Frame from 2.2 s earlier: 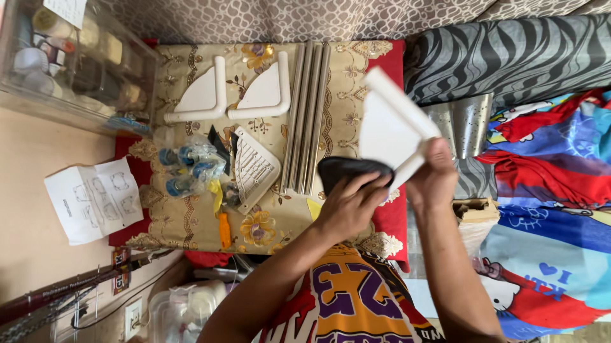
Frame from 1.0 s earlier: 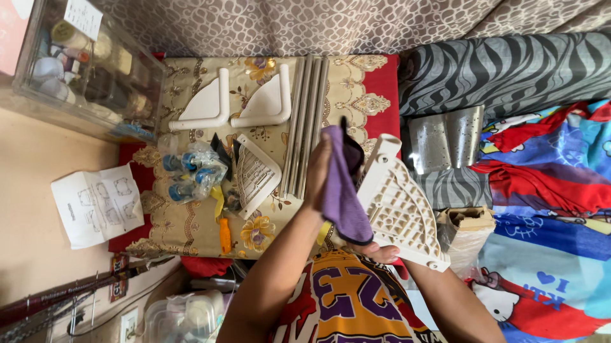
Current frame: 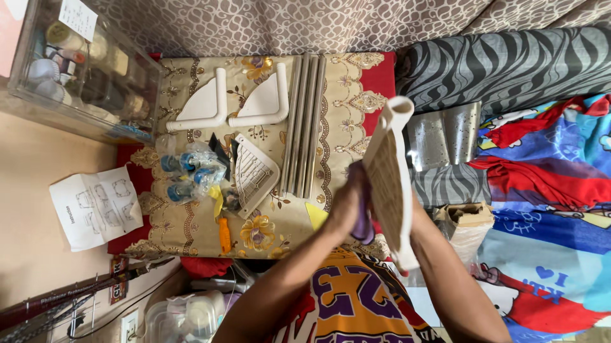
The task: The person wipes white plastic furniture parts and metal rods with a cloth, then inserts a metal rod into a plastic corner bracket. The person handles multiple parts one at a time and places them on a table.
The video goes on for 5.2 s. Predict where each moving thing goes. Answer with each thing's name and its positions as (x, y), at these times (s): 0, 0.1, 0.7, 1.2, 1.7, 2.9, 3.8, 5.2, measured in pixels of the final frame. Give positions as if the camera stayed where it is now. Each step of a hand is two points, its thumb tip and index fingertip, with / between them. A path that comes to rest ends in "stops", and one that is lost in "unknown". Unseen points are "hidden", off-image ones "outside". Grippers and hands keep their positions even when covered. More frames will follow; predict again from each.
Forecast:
white plastic corner bracket: (390, 181) (383, 175) (456, 161) (466, 172) (387, 129) (366, 76) stops
white plastic corner bracket: (264, 100) (264, 100) (264, 100) (264, 100) (264, 100) (264, 100) (260, 93) (392, 137)
purple and gray cloth: (360, 202) (369, 201) (372, 219) (376, 221) (330, 204) (287, 213) (280, 212) (352, 182)
left hand: (359, 173)/(380, 176) (367, 180)/(382, 176) (389, 216)/(388, 215) (390, 216)/(389, 219) (339, 198)/(342, 200) (288, 200)/(288, 207) (286, 203)/(285, 210) (357, 179)/(356, 156)
right hand: (382, 176)/(372, 182) (395, 156)/(376, 170) (441, 166)/(417, 133) (448, 152)/(422, 131) (405, 120)/(410, 125) (325, 101)/(329, 101) (270, 96)/(292, 92) (418, 142)/(402, 136)

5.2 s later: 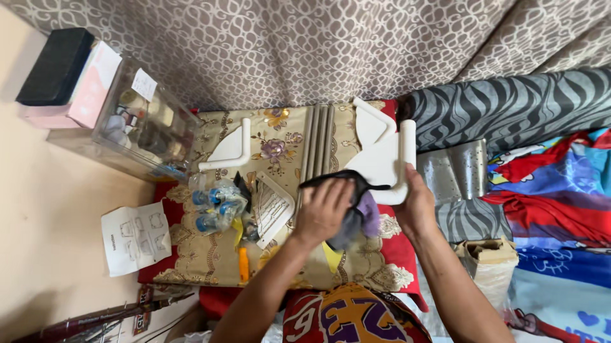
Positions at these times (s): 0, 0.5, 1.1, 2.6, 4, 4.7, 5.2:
white plastic corner bracket: (387, 167) (395, 162) (382, 160) (374, 174) (364, 209) (370, 217) (373, 226)
purple and gray cloth: (349, 205) (366, 204) (344, 221) (335, 218) (348, 200) (336, 207) (346, 218)
left hand: (354, 202)/(352, 182) (351, 203)/(348, 180) (324, 185)/(334, 202) (341, 212)/(338, 203) (353, 188)/(360, 182) (333, 185)/(330, 172) (342, 200)/(348, 185)
right hand: (410, 170)/(397, 166) (427, 160)/(409, 157) (419, 168)/(403, 153) (418, 159)/(400, 165) (402, 164)/(378, 179) (402, 159)/(379, 179) (396, 169)/(368, 190)

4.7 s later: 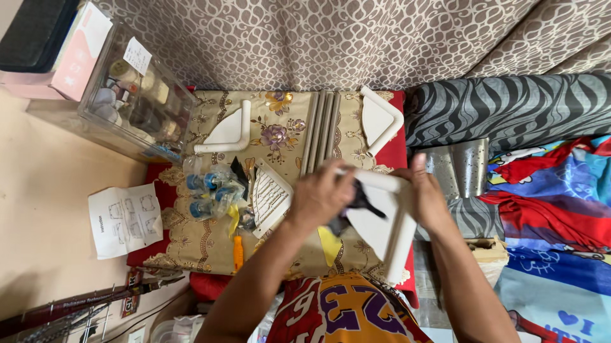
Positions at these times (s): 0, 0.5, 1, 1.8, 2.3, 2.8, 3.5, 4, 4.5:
white plastic corner bracket: (384, 214) (389, 224) (398, 235) (382, 202) (386, 186) (389, 182) (441, 151) (404, 175) (417, 169)
purple and gray cloth: (349, 202) (359, 214) (370, 223) (340, 218) (333, 210) (349, 204) (337, 219) (352, 192) (346, 214)
left hand: (348, 178)/(345, 166) (355, 195)/(363, 180) (367, 211)/(365, 190) (352, 198)/(353, 177) (335, 198)/(340, 199) (349, 192)/(335, 177) (337, 205)/(344, 198) (354, 198)/(341, 171) (345, 208)/(348, 185)
right hand: (421, 157)/(391, 175) (416, 167)/(380, 186) (417, 168)/(387, 178) (393, 206)/(397, 192) (421, 185)/(421, 177) (395, 200)/(393, 191) (461, 170)/(463, 151) (411, 198)/(412, 193) (441, 178)/(432, 157)

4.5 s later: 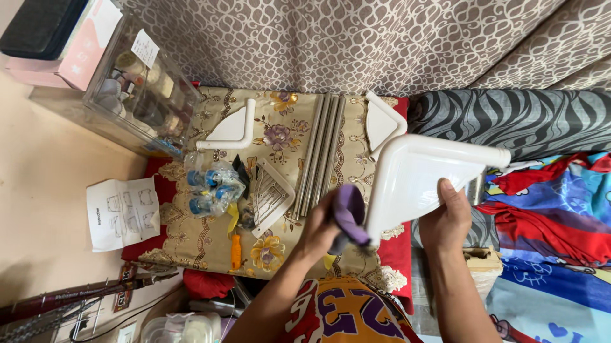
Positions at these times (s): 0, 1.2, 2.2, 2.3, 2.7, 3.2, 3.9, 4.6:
white plastic corner bracket: (422, 176) (368, 239) (431, 175) (441, 188) (435, 195) (380, 228) (368, 214) (366, 204)
purple and gray cloth: (349, 217) (376, 184) (394, 248) (391, 254) (362, 210) (374, 205) (360, 229) (335, 198)
left hand: (349, 211)/(353, 189) (377, 180)/(366, 161) (397, 244)/(390, 227) (395, 252)/(393, 238) (366, 211)/(369, 194) (373, 193)/(359, 160) (374, 227)/(363, 190) (333, 181)/(338, 159)
right hand: (446, 187)/(438, 165) (375, 215)/(370, 219) (469, 174)/(447, 159) (455, 166)/(439, 156) (423, 177)/(412, 180) (416, 201)/(389, 209) (358, 244)/(383, 226) (365, 217)/(386, 208)

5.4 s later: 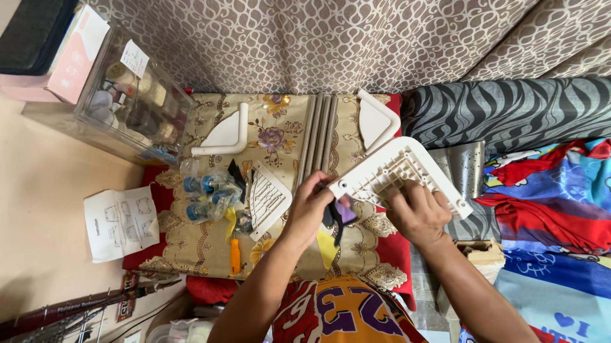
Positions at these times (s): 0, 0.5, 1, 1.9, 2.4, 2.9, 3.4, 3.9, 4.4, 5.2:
white plastic corner bracket: (401, 178) (395, 182) (352, 237) (429, 204) (394, 239) (400, 260) (433, 188) (411, 176) (436, 180) (394, 233)
purple and gray cloth: (338, 212) (333, 206) (375, 200) (333, 242) (366, 222) (398, 197) (350, 208) (396, 195) (352, 231) (343, 209)
left hand: (338, 194)/(340, 191) (355, 187)/(339, 167) (388, 192)/(382, 169) (345, 244)/(347, 221) (385, 226)/(389, 191) (405, 211)/(405, 204) (339, 188)/(355, 184) (420, 231)/(435, 197) (340, 200)/(351, 201) (336, 190)/(344, 199)
right hand: (397, 190)/(396, 192) (373, 197)/(387, 199) (354, 247)/(370, 247) (422, 209)/(439, 217) (393, 256)/(410, 260) (404, 242)/(403, 231) (439, 181)/(425, 180) (409, 174)/(396, 169) (427, 165)/(413, 168) (400, 209)/(382, 209)

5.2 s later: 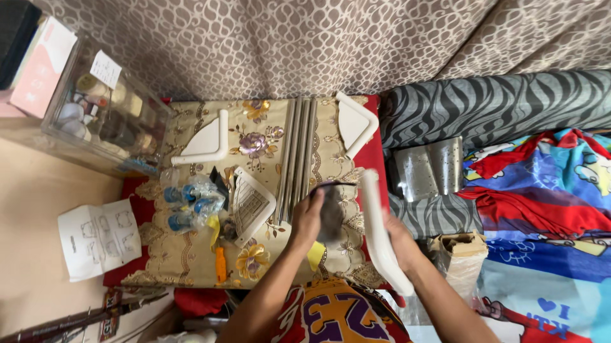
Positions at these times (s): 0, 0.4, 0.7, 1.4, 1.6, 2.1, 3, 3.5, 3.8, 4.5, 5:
white plastic corner bracket: (356, 124) (356, 124) (356, 124) (356, 124) (356, 124) (356, 124) (360, 116) (350, 107) (346, 102) stops
white plastic corner bracket: (380, 233) (392, 185) (372, 186) (347, 184) (340, 157) (324, 127) (329, 115) (326, 111) (323, 107) stops
purple and gray cloth: (329, 212) (325, 235) (323, 239) (328, 237) (319, 229) stops
bunch of metal rods: (296, 159) (296, 159) (296, 159) (296, 159) (299, 152) (295, 151) (290, 152) (290, 152) (292, 145) (258, 143) (263, 151)
white ribbed plastic corner bracket: (252, 204) (252, 204) (252, 204) (252, 204) (252, 204) (252, 204) (252, 204) (252, 204) (250, 197) (248, 188) (251, 193)
left hand: (320, 194)/(329, 202) (310, 227)/(321, 231) (310, 233)/(314, 239) (322, 229)/(304, 220) (312, 196)/(286, 176) (308, 188)/(282, 171) (329, 154)/(329, 140) (329, 153)/(320, 137) (271, 169)/(259, 160) (257, 205)/(245, 193) (252, 212)/(247, 206)
right hand: (384, 209)/(367, 210) (392, 189)/(386, 188) (372, 191)/(365, 190) (356, 201)/(367, 210) (340, 179)/(345, 189) (325, 143)/(335, 151) (354, 146)/(376, 136) (353, 144)/(367, 132) (308, 179)/(311, 169) (287, 169)/(290, 156) (336, 195)/(339, 186)

